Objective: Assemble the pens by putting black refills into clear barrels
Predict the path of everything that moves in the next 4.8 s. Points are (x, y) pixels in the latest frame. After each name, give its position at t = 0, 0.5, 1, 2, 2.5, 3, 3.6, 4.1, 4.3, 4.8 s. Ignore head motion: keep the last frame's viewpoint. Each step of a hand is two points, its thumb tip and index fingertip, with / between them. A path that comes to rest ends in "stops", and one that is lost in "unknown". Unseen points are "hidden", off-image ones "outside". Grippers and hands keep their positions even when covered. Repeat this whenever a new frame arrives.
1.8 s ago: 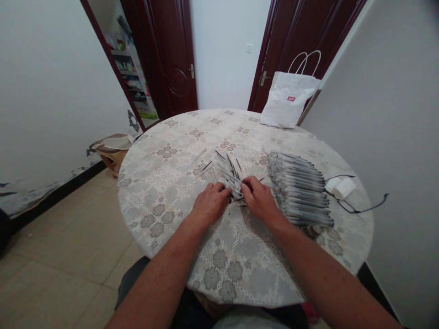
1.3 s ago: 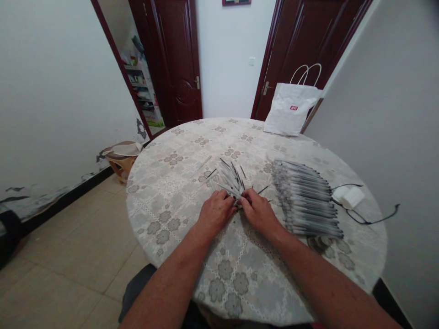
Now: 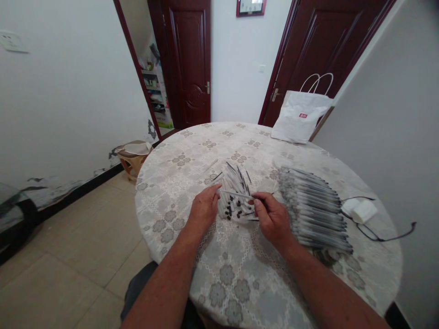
clear pen with black refill: (236, 195) (235, 197) (229, 196) (237, 198) (299, 214) (312, 221) hidden hidden hidden hidden
left hand: (218, 195)/(223, 185) (219, 198)/(225, 189) (213, 184)/(214, 183) (233, 193)/(233, 192) (241, 204)/(239, 202) (226, 190)/(223, 189) (221, 188)/(220, 190) (213, 186)/(212, 185) (209, 185)/(209, 184) (213, 187)/(213, 187)
right hand: (256, 202)/(252, 198) (254, 203)/(249, 199) (244, 209)/(239, 201) (243, 207)/(239, 205) (303, 219)/(297, 218) (326, 231)/(319, 229) (270, 219)/(267, 221) (222, 222)/(221, 219) (226, 217)/(228, 218) (227, 214)/(230, 214)

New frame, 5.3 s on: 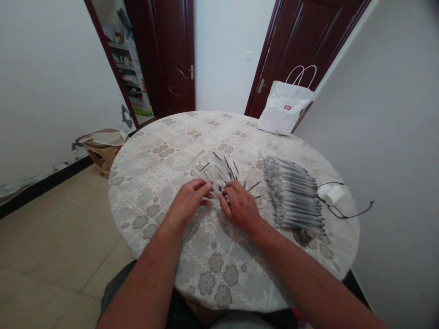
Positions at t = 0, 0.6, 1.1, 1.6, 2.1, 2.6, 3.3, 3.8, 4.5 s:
clear pen barrel: (214, 186) (203, 184) (202, 183) (204, 182) (205, 183) (211, 186) (199, 181) (202, 183) (208, 184)
black pen refill: hidden (240, 202) (233, 188) (224, 192) (221, 191) (214, 188) hidden hidden hidden
small pen tip: hidden hidden hidden hidden hidden hidden (224, 208) (226, 191) (226, 190)
left hand: (214, 184)/(214, 187) (205, 177)/(203, 182) (204, 178)/(202, 183) (203, 176)/(202, 181) (205, 177)/(203, 181) (213, 183)/(212, 186) (201, 178)/(201, 182) (210, 183)/(206, 183) (219, 187)/(213, 186)
right hand: (221, 197)/(221, 197) (253, 202)/(251, 203) (243, 196)/(241, 197) (237, 200)/(235, 198) (234, 199)/(231, 197) (230, 199)/(226, 196) (227, 211)/(223, 209) (229, 196)/(227, 194) (229, 194)/(229, 191)

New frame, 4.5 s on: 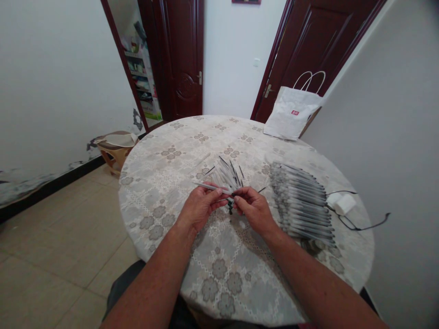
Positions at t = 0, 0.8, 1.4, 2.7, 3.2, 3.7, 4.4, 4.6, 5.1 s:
clear pen barrel: (213, 187) (214, 188) (215, 190) (215, 189) (215, 189) (218, 189) (221, 192) (235, 185) (236, 187)
left hand: (225, 191)/(219, 190) (227, 191)/(222, 192) (229, 193)/(223, 193) (229, 194)/(223, 193) (229, 194)/(224, 194) (228, 193)/(226, 194) (225, 193)/(224, 193) (207, 184)/(206, 182) (221, 200)/(225, 194)
right hand: (235, 198)/(234, 195) (234, 199)/(234, 195) (237, 198)/(236, 198) (238, 198)/(237, 209) (238, 198)/(239, 210) (241, 194)/(239, 209) (236, 202)/(232, 200) (245, 194)/(242, 193) (244, 192)/(244, 191)

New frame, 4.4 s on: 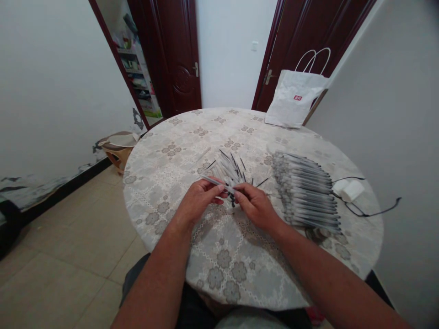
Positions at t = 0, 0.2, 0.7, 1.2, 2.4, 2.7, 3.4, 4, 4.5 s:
clear pen barrel: (221, 186) (235, 178) (237, 180) (233, 183) (233, 184) (231, 183) (219, 184) (221, 183) (227, 185)
small black pen end cap: hidden hidden hidden hidden (226, 187) (218, 182) (199, 175) hidden hidden
left hand: (225, 186)/(224, 186) (207, 178)/(206, 176) (222, 193)/(226, 187) (230, 203)/(233, 196) (231, 198)/(229, 198) (218, 180)/(222, 185) (199, 170)/(202, 177) (206, 172)/(209, 176) (210, 173)/(214, 176)
right hand: (237, 194)/(233, 193) (246, 186)/(243, 185) (245, 184)/(245, 183) (242, 191)/(241, 189) (241, 192)/(240, 192) (241, 190)/(241, 191) (238, 196)/(235, 197) (237, 197)/(232, 191) (239, 190)/(239, 196)

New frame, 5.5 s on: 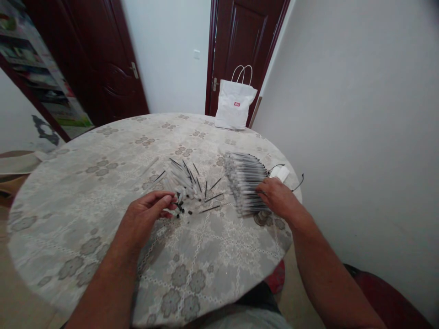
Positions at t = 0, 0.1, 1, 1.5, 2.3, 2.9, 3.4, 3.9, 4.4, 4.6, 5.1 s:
clear pen barrel: hidden hidden hidden hidden (169, 201) (161, 201) (155, 199) (153, 199) (159, 201) (152, 197) (157, 199)
black pen refill: (210, 208) (210, 208) (210, 208) hidden hidden hidden (201, 213) (176, 202) (176, 205) (176, 199) (165, 199)
left hand: (172, 197)/(173, 197) (168, 197)/(169, 196) (154, 193)/(158, 195) (151, 193)/(154, 196) (147, 193)/(151, 196) (163, 196)/(165, 201) (155, 193)/(155, 197) (153, 193)/(153, 196) (166, 196)/(165, 197) (152, 192)/(150, 196) (159, 194)/(158, 196)
right hand: (260, 193)/(257, 194) (260, 195)/(256, 195) (258, 196)/(253, 196) (191, 215)/(190, 214) (177, 207)/(182, 208) (188, 207)/(186, 207) (213, 212)/(212, 213) (187, 210)/(186, 209) (182, 209)/(183, 208) (187, 196)/(188, 194) (183, 202)/(183, 200)

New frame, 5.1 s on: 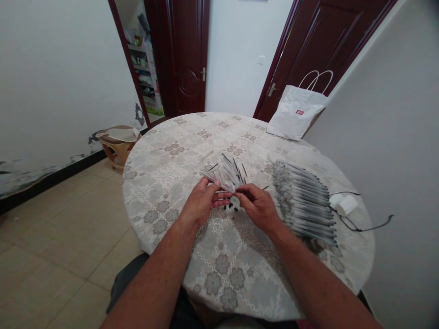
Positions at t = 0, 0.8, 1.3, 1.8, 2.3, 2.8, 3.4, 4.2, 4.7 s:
clear pen barrel: (217, 185) (208, 178) (213, 181) (213, 181) (216, 182) stops
small pen tip: hidden (234, 208) (235, 187) (234, 186) (234, 189) stops
left hand: (221, 181)/(218, 183) (214, 177)/(210, 181) (221, 182)/(216, 181) (222, 182)/(218, 182) (225, 183)/(220, 182) (227, 185)/(222, 184) stops
right hand: (238, 195)/(236, 193) (238, 210)/(237, 211) (237, 191)/(237, 189) (236, 191)/(236, 186) (235, 192)/(237, 191) (237, 192)/(237, 190) (238, 193)/(237, 197) (239, 194)/(237, 198) (239, 194)/(238, 194)

